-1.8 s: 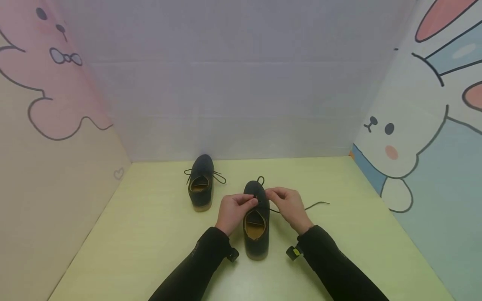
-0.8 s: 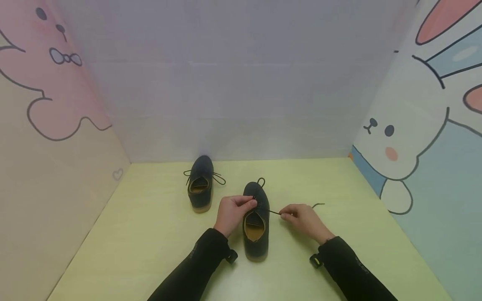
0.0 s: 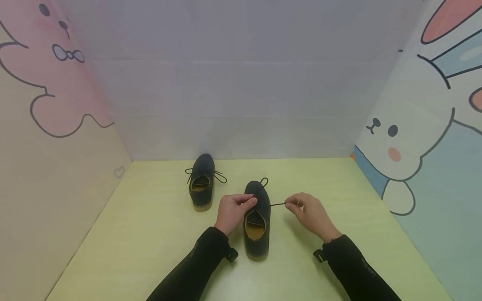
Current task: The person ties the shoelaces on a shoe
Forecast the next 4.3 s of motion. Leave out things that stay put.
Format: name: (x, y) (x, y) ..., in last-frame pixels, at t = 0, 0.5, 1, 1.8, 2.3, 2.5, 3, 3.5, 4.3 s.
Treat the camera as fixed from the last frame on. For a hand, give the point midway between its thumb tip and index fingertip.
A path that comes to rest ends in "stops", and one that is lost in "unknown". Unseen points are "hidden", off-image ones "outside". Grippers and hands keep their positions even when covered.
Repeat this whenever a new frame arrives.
black shoelace: (263, 204) (263, 204) (264, 201) (264, 197) (263, 193) (259, 196) (259, 198) (263, 195) (258, 197)
left hand: (256, 198) (255, 198) (255, 199) (255, 201) (253, 203) (255, 203) (255, 203) (258, 199) (243, 189)
right hand: (286, 205) (286, 201) (279, 192) (277, 188) (271, 174) (253, 168) (258, 163) (264, 197) (261, 196)

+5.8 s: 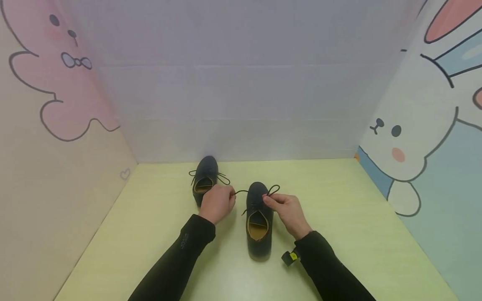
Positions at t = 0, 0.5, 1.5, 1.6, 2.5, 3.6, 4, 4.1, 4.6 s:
black shoelace: (260, 196) (259, 199) (266, 199) (265, 200) (264, 206) (265, 198) (266, 201) (268, 206) (267, 209)
left hand: (233, 198) (233, 201) (286, 228) (290, 233) (253, 205) (264, 203) (261, 200) stops
right hand: (262, 199) (263, 199) (266, 198) (266, 198) (265, 199) (262, 196) (268, 198) (271, 208) (274, 225)

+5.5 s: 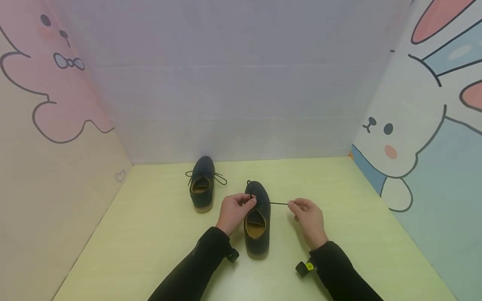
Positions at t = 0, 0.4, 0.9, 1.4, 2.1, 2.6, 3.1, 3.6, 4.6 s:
right hand: (290, 203) (303, 198) (302, 196) (286, 203) (274, 215) (265, 216) (264, 216) (263, 215) (259, 209)

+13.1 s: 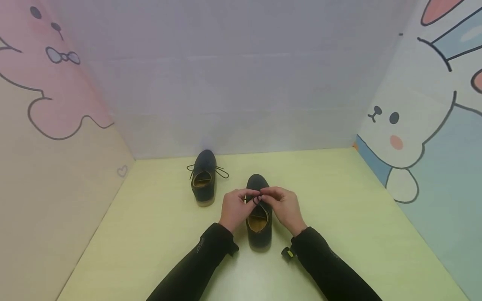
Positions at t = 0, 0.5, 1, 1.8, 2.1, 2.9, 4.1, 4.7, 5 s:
left hand: (258, 196) (259, 195) (253, 191) (242, 198) (241, 200) (241, 204) (253, 194) (249, 200) (246, 199)
right hand: (261, 194) (259, 192) (268, 189) (271, 197) (273, 201) (275, 198) (273, 206) stops

